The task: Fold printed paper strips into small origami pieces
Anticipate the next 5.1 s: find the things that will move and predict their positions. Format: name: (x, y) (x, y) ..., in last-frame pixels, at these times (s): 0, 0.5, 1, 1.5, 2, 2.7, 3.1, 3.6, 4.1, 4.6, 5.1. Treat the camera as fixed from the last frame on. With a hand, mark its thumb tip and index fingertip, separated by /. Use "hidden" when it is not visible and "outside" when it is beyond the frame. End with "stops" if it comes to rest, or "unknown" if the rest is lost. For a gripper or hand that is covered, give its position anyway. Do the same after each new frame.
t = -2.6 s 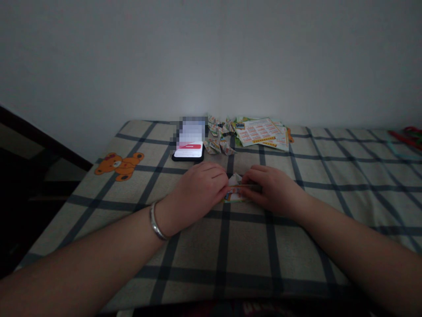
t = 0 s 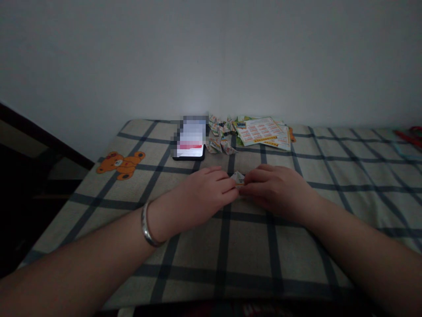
folded printed paper piece: (238, 182) (240, 185) (240, 187) (240, 188) (241, 188) (237, 187) (236, 185) (235, 178) (240, 181) (236, 181) (237, 191)
left hand: (226, 197)/(234, 196) (224, 195)/(232, 195) (220, 192)/(227, 194) (214, 190)/(220, 194) (217, 190)/(219, 191) (227, 190)/(235, 175) (228, 189)/(235, 167) (225, 185)/(234, 165) (230, 184)/(234, 179) (223, 184)/(223, 188) (218, 185)/(222, 190)
right hand: (248, 193)/(244, 195) (259, 191)/(248, 195) (271, 189)/(255, 194) (277, 190)/(263, 196) (272, 185)/(268, 190) (250, 188)/(249, 183) (250, 186)/(250, 186) (248, 184)/(244, 168) (254, 183)/(253, 183) (249, 192)/(248, 187) (250, 185)/(244, 181)

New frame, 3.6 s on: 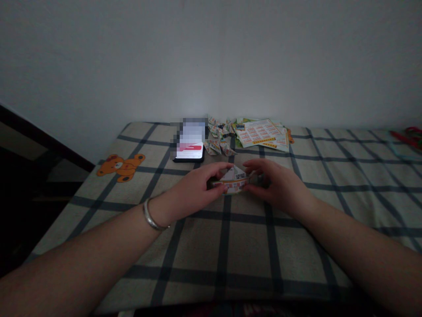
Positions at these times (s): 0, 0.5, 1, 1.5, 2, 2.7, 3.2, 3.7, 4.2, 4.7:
folded printed paper piece: (234, 180) (239, 183) (235, 183) (236, 193) (233, 200) (235, 190) (235, 191) (236, 188) stops
left hand: (224, 187)/(233, 168) (229, 186)/(234, 181) (223, 186)/(223, 190) (218, 187)/(221, 192) (216, 186)/(226, 190) (222, 184)/(228, 187) (230, 213)/(232, 191) (229, 202)/(227, 191) (230, 193)/(228, 193) (228, 190)/(229, 189)
right hand: (247, 185)/(243, 170) (253, 184)/(252, 185) (248, 194)/(247, 189) (249, 187)/(243, 183) (248, 194)/(241, 191) (253, 190)/(245, 186) (252, 197)/(248, 196) (250, 196)/(250, 198) (252, 194)/(251, 196) (247, 188)/(250, 190)

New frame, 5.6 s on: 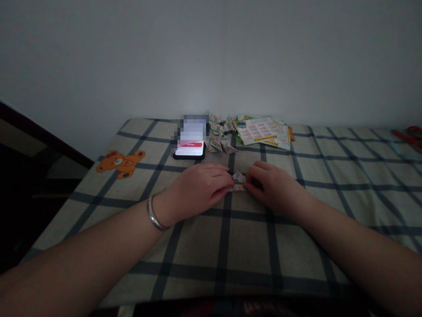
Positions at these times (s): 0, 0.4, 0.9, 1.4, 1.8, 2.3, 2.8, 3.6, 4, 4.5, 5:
left hand: (229, 188)/(233, 187) (230, 190)/(233, 189) (225, 193)/(233, 192) (226, 195)/(232, 194) (221, 190)/(229, 194) (216, 187)/(223, 194) (215, 186)/(217, 195) (211, 190)/(215, 197) (217, 191)/(218, 193) (226, 187)/(230, 178) (228, 193)/(241, 169)
right hand: (247, 183)/(249, 186) (246, 184)/(245, 186) (247, 192)/(241, 194) (248, 192)/(244, 194) (256, 192)/(251, 195) (263, 194)/(258, 198) (268, 193)/(264, 199) (261, 179)/(261, 178) (254, 191)/(253, 181) (255, 188)/(256, 184) (253, 187)/(252, 182)

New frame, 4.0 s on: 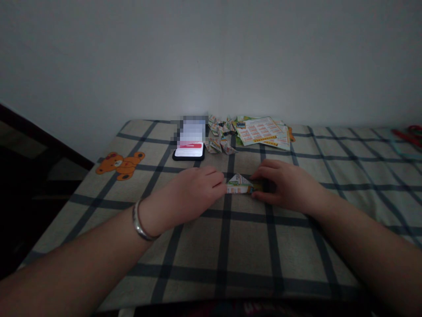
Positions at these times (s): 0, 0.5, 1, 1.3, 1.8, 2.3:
left hand: (217, 192)/(218, 194) (226, 189)/(230, 179) (228, 195)/(241, 170) (228, 191)/(242, 180) (227, 189)/(234, 189) (229, 188)/(231, 188)
right hand: (254, 192)/(253, 182) (254, 189)/(256, 185) (253, 188)/(252, 183) (252, 188)/(251, 187) (254, 190)/(251, 190) (251, 187)/(245, 187)

